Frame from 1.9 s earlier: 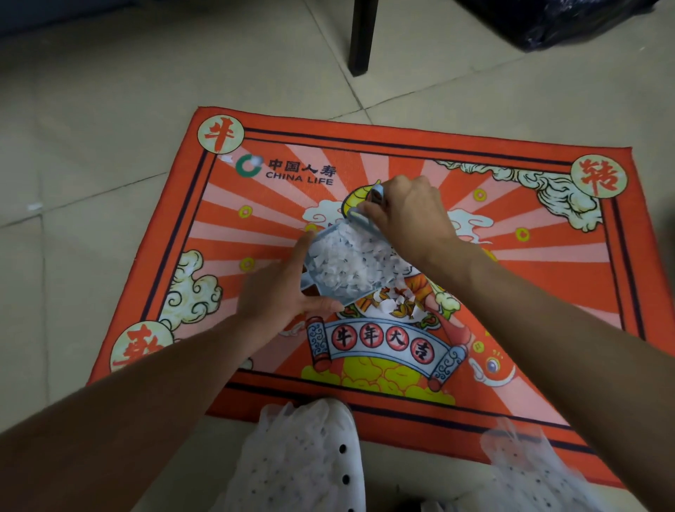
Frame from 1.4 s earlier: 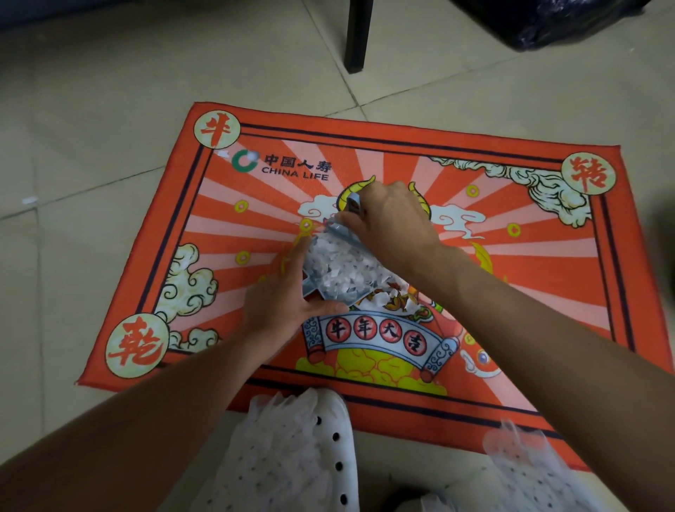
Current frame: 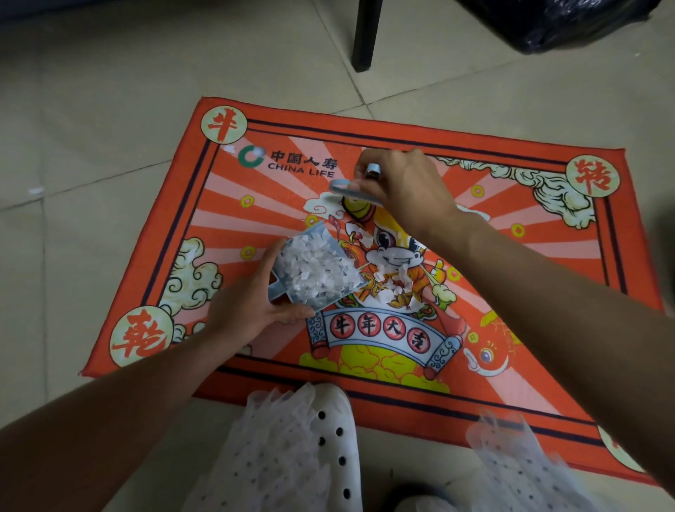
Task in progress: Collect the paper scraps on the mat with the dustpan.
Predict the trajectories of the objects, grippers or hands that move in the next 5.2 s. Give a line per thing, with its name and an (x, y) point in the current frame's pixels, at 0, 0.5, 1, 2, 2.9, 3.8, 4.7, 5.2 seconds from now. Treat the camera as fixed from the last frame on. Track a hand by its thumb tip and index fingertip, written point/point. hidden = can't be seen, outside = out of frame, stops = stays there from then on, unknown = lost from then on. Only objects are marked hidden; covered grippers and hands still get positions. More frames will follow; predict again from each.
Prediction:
small light blue dustpan: (313, 269) (309, 277) (315, 290) (328, 296) (330, 297) (342, 302) (376, 292) (377, 298)
small light blue hand brush: (359, 190) (367, 216) (406, 225) (403, 196) (404, 207) (424, 215) (422, 247) (406, 257)
pile of white paper scraps: (319, 269) (315, 278) (319, 288) (330, 296) (333, 297) (345, 300) (382, 290) (381, 296)
left hand: (318, 312)/(287, 234) (310, 317)/(287, 235) (309, 335)/(294, 243) (321, 340)/(302, 251) (322, 342)/(301, 253) (343, 356)/(322, 262) (377, 337)/(347, 250) (388, 343)/(350, 259)
right hand: (350, 179)/(362, 181) (354, 208)/(365, 200) (394, 207)/(405, 203) (395, 171)/(401, 169) (399, 184)/(406, 182) (418, 192)/(425, 191) (421, 216)/(427, 224) (407, 225)/(414, 233)

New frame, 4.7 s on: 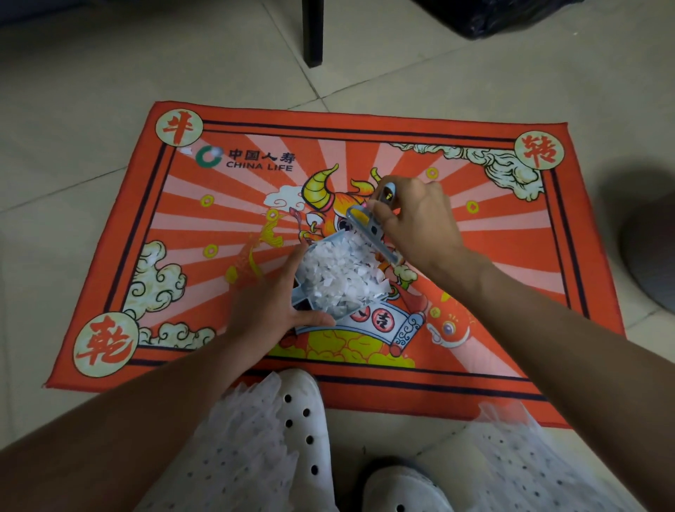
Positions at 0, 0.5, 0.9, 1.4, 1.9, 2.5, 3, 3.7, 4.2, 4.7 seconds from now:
small light blue dustpan: (335, 277) (335, 282) (325, 283) (305, 289) (306, 292) (329, 296) (339, 299) (310, 296) (306, 298) (320, 299)
small light blue hand brush: (374, 228) (358, 239) (363, 211) (353, 217) (379, 239) (394, 255) (369, 264) (373, 223) (379, 255) (365, 267)
pile of white paper scraps: (343, 276) (341, 281) (330, 282) (307, 288) (308, 290) (332, 292) (342, 295) (314, 294) (309, 295) (322, 297)
left hand: (338, 319)/(305, 239) (347, 323)/(309, 247) (333, 329)/(296, 254) (308, 337)/(276, 258) (303, 341)/(283, 256) (325, 344)/(307, 253) (343, 346)/(313, 262) (316, 344)/(284, 266) (302, 349)/(282, 261) (316, 351)/(292, 260)
right hand: (369, 198)/(377, 206) (355, 207)/(364, 215) (362, 171)/(376, 184) (344, 201)/(354, 199) (372, 218)/(380, 217) (396, 229)/(401, 239) (372, 234)/(376, 244) (383, 187)/(384, 201) (370, 224)/(383, 234) (358, 237)/(369, 247)

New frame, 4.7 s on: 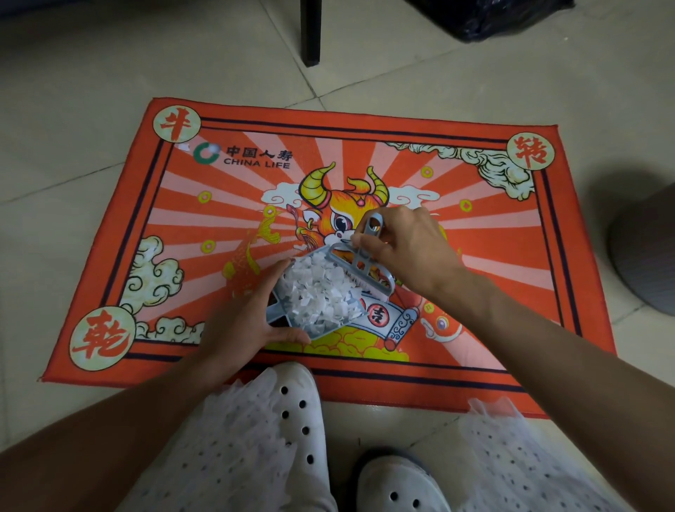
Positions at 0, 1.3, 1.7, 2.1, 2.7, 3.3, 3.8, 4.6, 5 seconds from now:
small light blue dustpan: (316, 293) (262, 287) (262, 283) (279, 286) (289, 289) (294, 277) (314, 259) (344, 264) (343, 269)
small light blue hand brush: (362, 262) (337, 213) (332, 222) (325, 228) (323, 240) (328, 228) (347, 212) (397, 209) (412, 219)
pile of white paper scraps: (319, 291) (264, 285) (264, 281) (282, 283) (292, 285) (297, 274) (315, 258) (345, 261) (345, 266)
left hand: (313, 344)/(290, 256) (270, 333)/(230, 261) (261, 318)/(230, 250) (276, 327)/(251, 250) (293, 334)/(261, 258) (300, 320)/(262, 246) (316, 301)/(279, 229) (349, 305)/(313, 236) (345, 310)/(311, 242)
right hand: (354, 233)/(366, 243) (327, 174)/(343, 180) (328, 183)/(339, 192) (318, 191)/(329, 200) (318, 202)/(332, 212) (327, 186)/(335, 196) (347, 171)/(355, 182) (402, 168)/(412, 180) (411, 184)/(422, 191)

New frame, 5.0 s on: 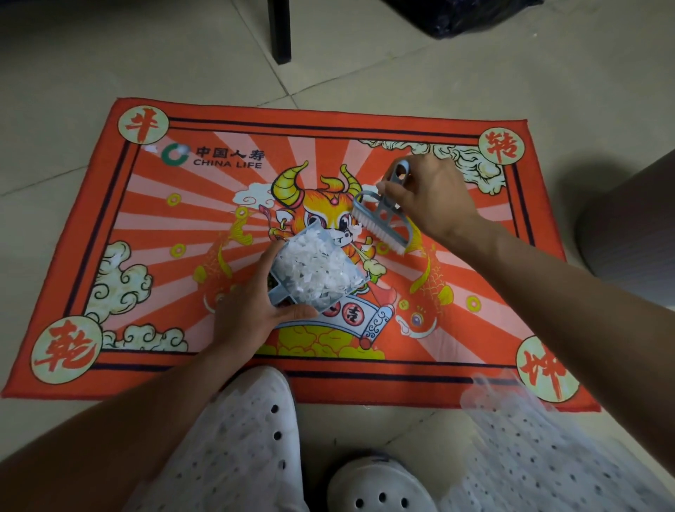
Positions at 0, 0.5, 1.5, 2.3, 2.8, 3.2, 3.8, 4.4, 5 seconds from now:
small light blue dustpan: (315, 269) (317, 270) (310, 275) (307, 277) (299, 281) (305, 278) (314, 277) stops
small light blue hand brush: (383, 216) (358, 229) (343, 235) (375, 192) (348, 224) (341, 233) stops
pile of white paper scraps: (316, 266) (319, 268) (312, 273) (309, 275) (300, 280) (307, 277) (316, 275) stops
left hand: (317, 310)/(283, 242) (319, 309)/(285, 241) (312, 317)/(277, 245) (309, 319)/(275, 248) (301, 320)/(266, 250) (307, 319)/(273, 246) (318, 318)/(279, 247) stops
right hand: (380, 181)/(391, 188) (358, 192)/(369, 203) (334, 195)/(354, 204) (366, 163)/(376, 163) (335, 197)/(349, 202) (332, 202)/(344, 211) (334, 201)/(346, 210) (330, 190)/(346, 202) (334, 194)/(348, 202)

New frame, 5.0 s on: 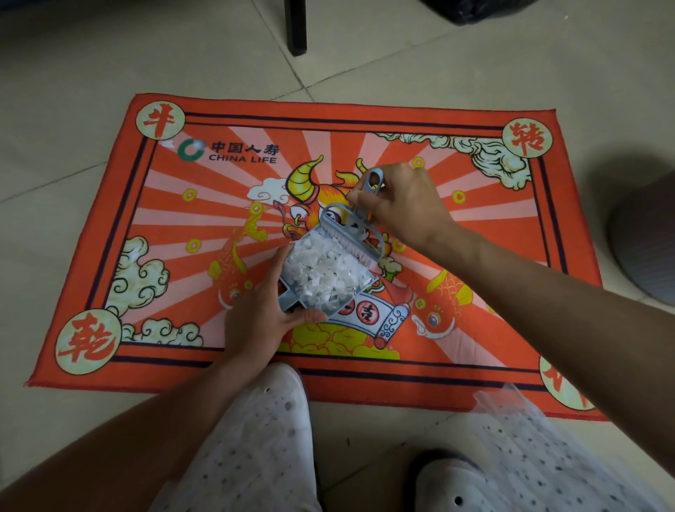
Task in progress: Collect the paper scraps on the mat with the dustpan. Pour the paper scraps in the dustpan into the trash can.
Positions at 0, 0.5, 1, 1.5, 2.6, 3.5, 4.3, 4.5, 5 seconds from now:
small light blue dustpan: (324, 272) (325, 269) (340, 241) (428, 191) hidden outside outside outside outside
small light blue hand brush: (352, 229) (354, 226) (372, 201) (470, 139) hidden outside outside outside outside
pile of white paper scraps: (326, 270) (326, 268) (340, 240) (423, 190) hidden outside outside outside outside
left hand: (330, 316)/(289, 241) (330, 314)/(288, 244) (347, 285)/(305, 215) (438, 235)/(382, 147) unknown
right hand: (349, 189)/(364, 198) (350, 188)/(363, 197) (369, 159)/(382, 167) (483, 80)/(486, 93) unknown

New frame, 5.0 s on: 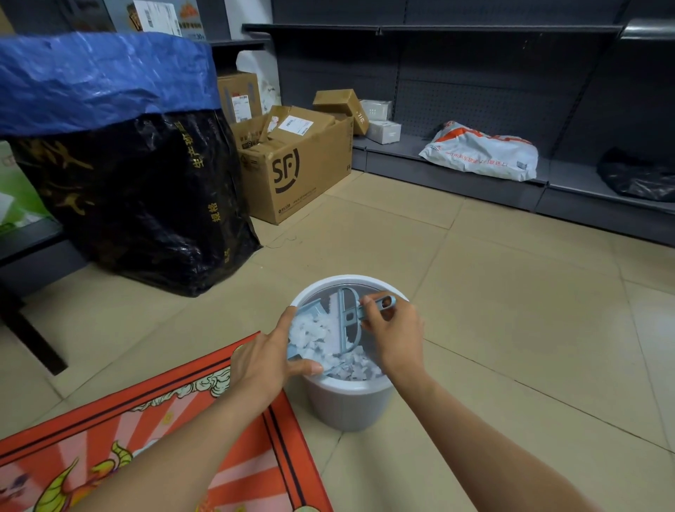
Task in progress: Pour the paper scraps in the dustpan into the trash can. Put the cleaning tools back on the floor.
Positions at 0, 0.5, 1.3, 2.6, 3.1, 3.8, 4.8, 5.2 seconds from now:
small light blue dustpan: (315, 338) (311, 334) (320, 334) (318, 337) (328, 335) (388, 326) (425, 504) (407, 504)
small light blue hand brush: (351, 317) (365, 315) (341, 316) (358, 318) (360, 309) (397, 332) (420, 507) (401, 506)
pile of white paper scraps: (325, 343) (341, 355) (358, 368) (358, 368) (358, 368) hidden hidden hidden
left hand: (322, 359)/(293, 300) (320, 361)/(290, 302) (326, 360)/(300, 297) (324, 362)/(300, 295) (330, 361)/(299, 295) (381, 327)/(357, 303) outside/(386, 471) outside/(372, 476)
right hand: (369, 298)/(367, 311) (381, 302)/(375, 305) (367, 300)/(362, 306) (373, 299)/(368, 305) (372, 293)/(367, 299) (409, 385)/(385, 341) outside outside

